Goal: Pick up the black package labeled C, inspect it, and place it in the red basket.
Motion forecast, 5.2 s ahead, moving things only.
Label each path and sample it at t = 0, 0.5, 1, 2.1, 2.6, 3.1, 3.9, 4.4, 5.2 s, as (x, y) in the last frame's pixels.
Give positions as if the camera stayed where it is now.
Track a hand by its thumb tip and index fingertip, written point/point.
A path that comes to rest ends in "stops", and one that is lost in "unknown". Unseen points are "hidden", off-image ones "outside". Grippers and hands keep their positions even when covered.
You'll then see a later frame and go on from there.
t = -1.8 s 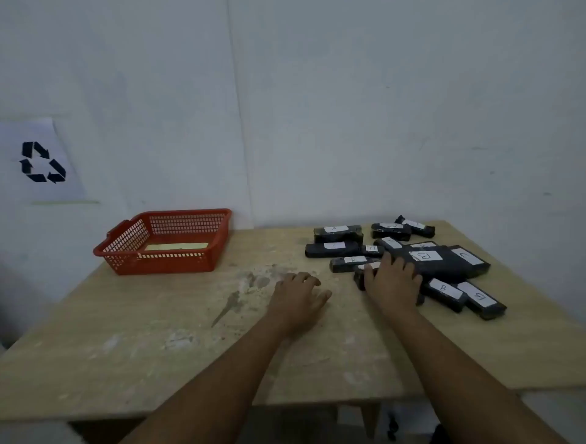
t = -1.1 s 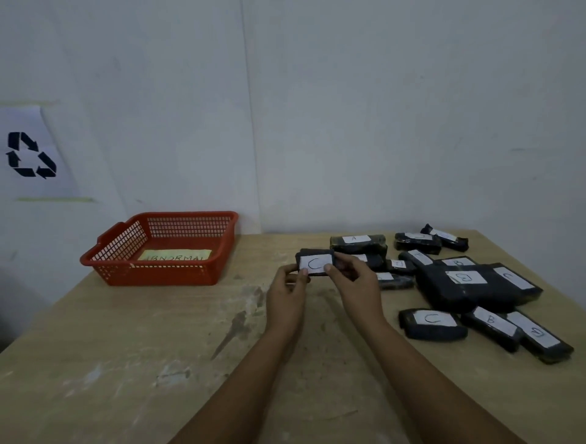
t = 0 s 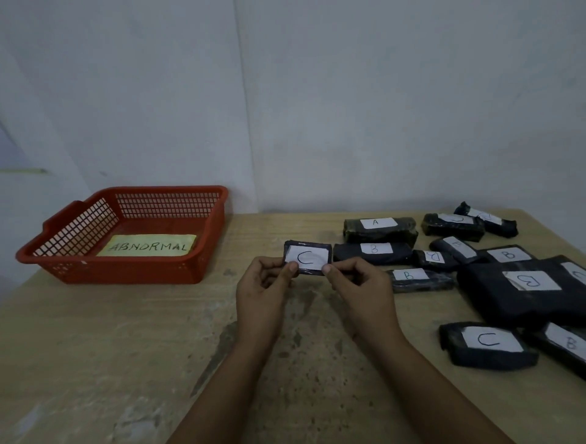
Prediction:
small black package labeled C: (307, 257) (312, 255) (318, 253) (315, 278) (316, 255) (317, 263) (320, 254) (320, 253) (326, 268)
left hand: (292, 263)/(287, 263) (300, 266)/(297, 265) (306, 272)/(303, 267) (302, 264)/(299, 256) (303, 269)/(301, 254) (308, 273)/(309, 270) (308, 271)/(306, 261) (310, 270)/(310, 272) (315, 274)/(312, 273)
right hand: (327, 268)/(329, 271) (326, 269)/(331, 263) (324, 272)/(325, 273) (328, 270)/(326, 271) (335, 261)/(332, 256) (329, 269)/(329, 271) (334, 264)/(331, 269) (333, 265)/(332, 271) (338, 260)/(337, 257)

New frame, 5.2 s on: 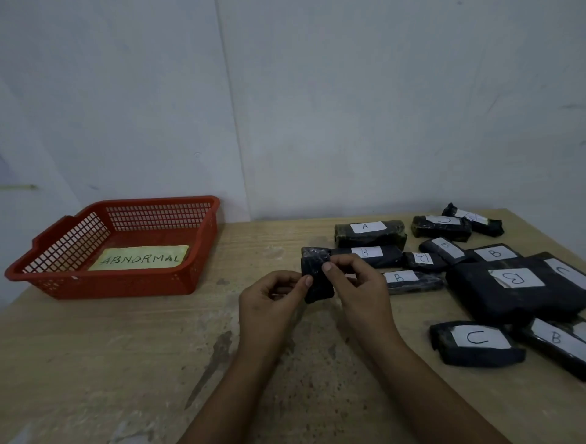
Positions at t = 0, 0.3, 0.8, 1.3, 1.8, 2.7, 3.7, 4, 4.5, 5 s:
small black package labeled C: (317, 274) (312, 280) (311, 262) (304, 265) (304, 254) (307, 261) (310, 270) (311, 266) (311, 267) (309, 262)
left hand: (306, 280)/(303, 279) (297, 272)/(295, 268) (317, 285)/(311, 276) (300, 274)/(293, 248) (308, 277)/(302, 274) (305, 280)/(299, 280) (300, 278)/(298, 262) (302, 280)/(298, 263) (303, 281)/(303, 275) (295, 277)/(295, 269)
right hand: (328, 266)/(327, 262) (320, 271)/(320, 270) (325, 264)/(322, 255) (314, 279)/(306, 265) (318, 273)/(326, 256) (318, 276)/(320, 280) (317, 274)/(321, 278) (322, 275)/(322, 281) (317, 278)/(320, 286) (315, 277)/(323, 275)

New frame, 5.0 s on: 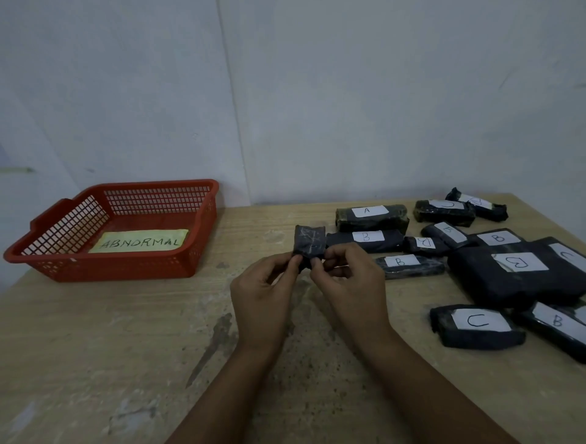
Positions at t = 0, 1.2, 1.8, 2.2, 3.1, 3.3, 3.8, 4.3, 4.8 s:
small black package labeled C: (309, 245) (317, 243) (314, 253) (306, 250) (305, 251) (301, 252) (309, 251) (296, 254) (244, 245)
left hand: (295, 260)/(295, 252) (303, 263)/(302, 259) (299, 263)/(300, 254) (292, 257)/(290, 247) (308, 262)/(300, 256) (308, 256)/(272, 224) (309, 270)/(287, 230) (292, 267)/(275, 226) (230, 260)/(227, 228)
right hand: (315, 261)/(323, 258) (328, 250)/(331, 252) (325, 253)/(329, 248) (317, 257)/(321, 249) (325, 253)/(324, 253) (327, 247)/(324, 248) (340, 246)/(332, 245) (309, 273)/(318, 236) (263, 265)/(275, 231)

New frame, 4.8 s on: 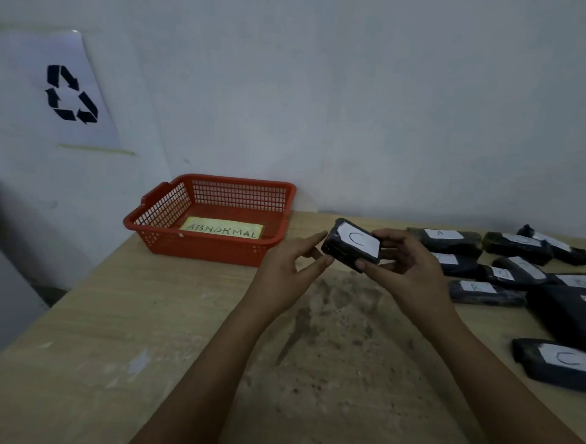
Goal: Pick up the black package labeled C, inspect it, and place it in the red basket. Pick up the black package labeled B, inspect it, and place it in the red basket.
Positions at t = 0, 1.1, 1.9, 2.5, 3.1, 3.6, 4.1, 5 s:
small black package labeled C: (353, 244) (175, 226) (166, 227) (172, 232) (166, 228) (175, 229) stops
long slim black package labeled B: (483, 292) (483, 292) (483, 292) (483, 292) (483, 292) (483, 292) (483, 292) (448, 289)
left hand: (328, 257)/(327, 228) (133, 216)/(124, 207) (132, 214)/(122, 205) (132, 215)/(124, 207) (130, 214)/(119, 204) (162, 212)/(147, 197) (289, 209)/(273, 184) (460, 288)/(439, 281)
right hand: (360, 266)/(374, 237) (173, 230)/(184, 219) (169, 225)/(177, 223) (177, 236)/(173, 226) (170, 222)/(184, 218) (199, 209)/(205, 191) (314, 221)/(316, 190) (503, 307)/(496, 288)

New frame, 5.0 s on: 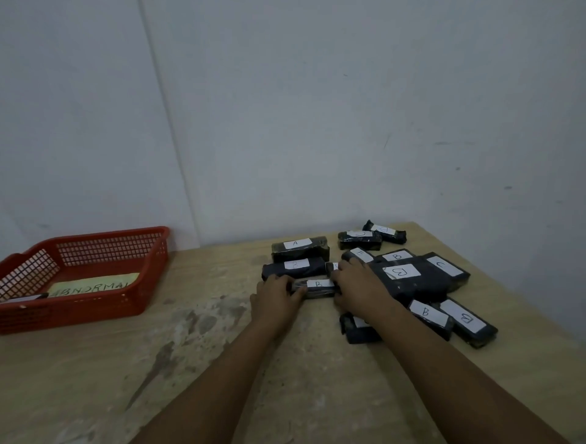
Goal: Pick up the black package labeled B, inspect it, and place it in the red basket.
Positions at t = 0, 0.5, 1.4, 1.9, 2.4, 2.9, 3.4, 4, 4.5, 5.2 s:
long slim black package labeled B: (318, 287) (256, 274) (267, 266) (265, 268) (272, 275) (272, 281) (269, 293) (276, 318) (273, 324) (266, 274)
left hand: (305, 285)/(294, 283) (226, 276)/(218, 261) (247, 280)/(245, 263) (245, 284)/(249, 275) (249, 286)/(251, 282) (250, 280)/(248, 274) (246, 283)/(249, 280) (251, 282)/(255, 280) (246, 275)/(252, 279) (241, 265)/(242, 250)
right hand: (336, 292)/(333, 278) (266, 274)/(273, 261) (262, 283)/(263, 272) (260, 287)/(263, 276) (266, 278)/(268, 273) (266, 278)/(264, 280) (267, 276)/(264, 278) (269, 269)/(266, 274) (266, 272)/(261, 282) (263, 266)/(263, 254)

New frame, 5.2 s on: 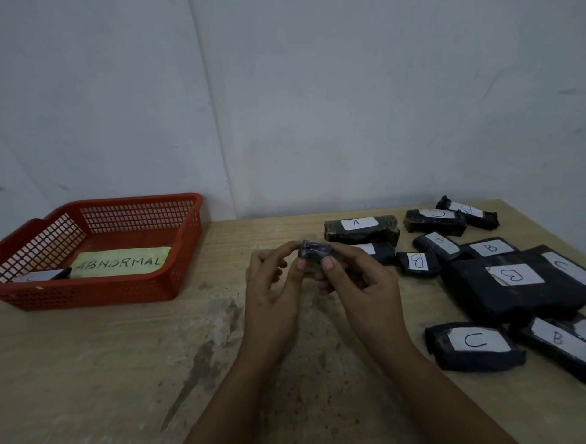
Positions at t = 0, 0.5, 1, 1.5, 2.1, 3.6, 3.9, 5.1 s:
long slim black package labeled B: (314, 256) (318, 260) (312, 237) (323, 236) (323, 258) (326, 306) (322, 302) (314, 241)
left hand: (302, 258)/(304, 238) (310, 274)/(302, 248) (307, 269)/(296, 246) (313, 278)/(304, 250) (314, 277)/(311, 268) (311, 277)/(316, 276) (310, 269)/(315, 260) (315, 276)/(318, 273)
right hand: (332, 262)/(329, 243) (330, 269)/(328, 254) (327, 269)/(330, 245) (328, 271)/(326, 261) (333, 265)/(331, 268) (334, 263)/(335, 264) (335, 261)/(332, 260) (326, 271)/(324, 266)

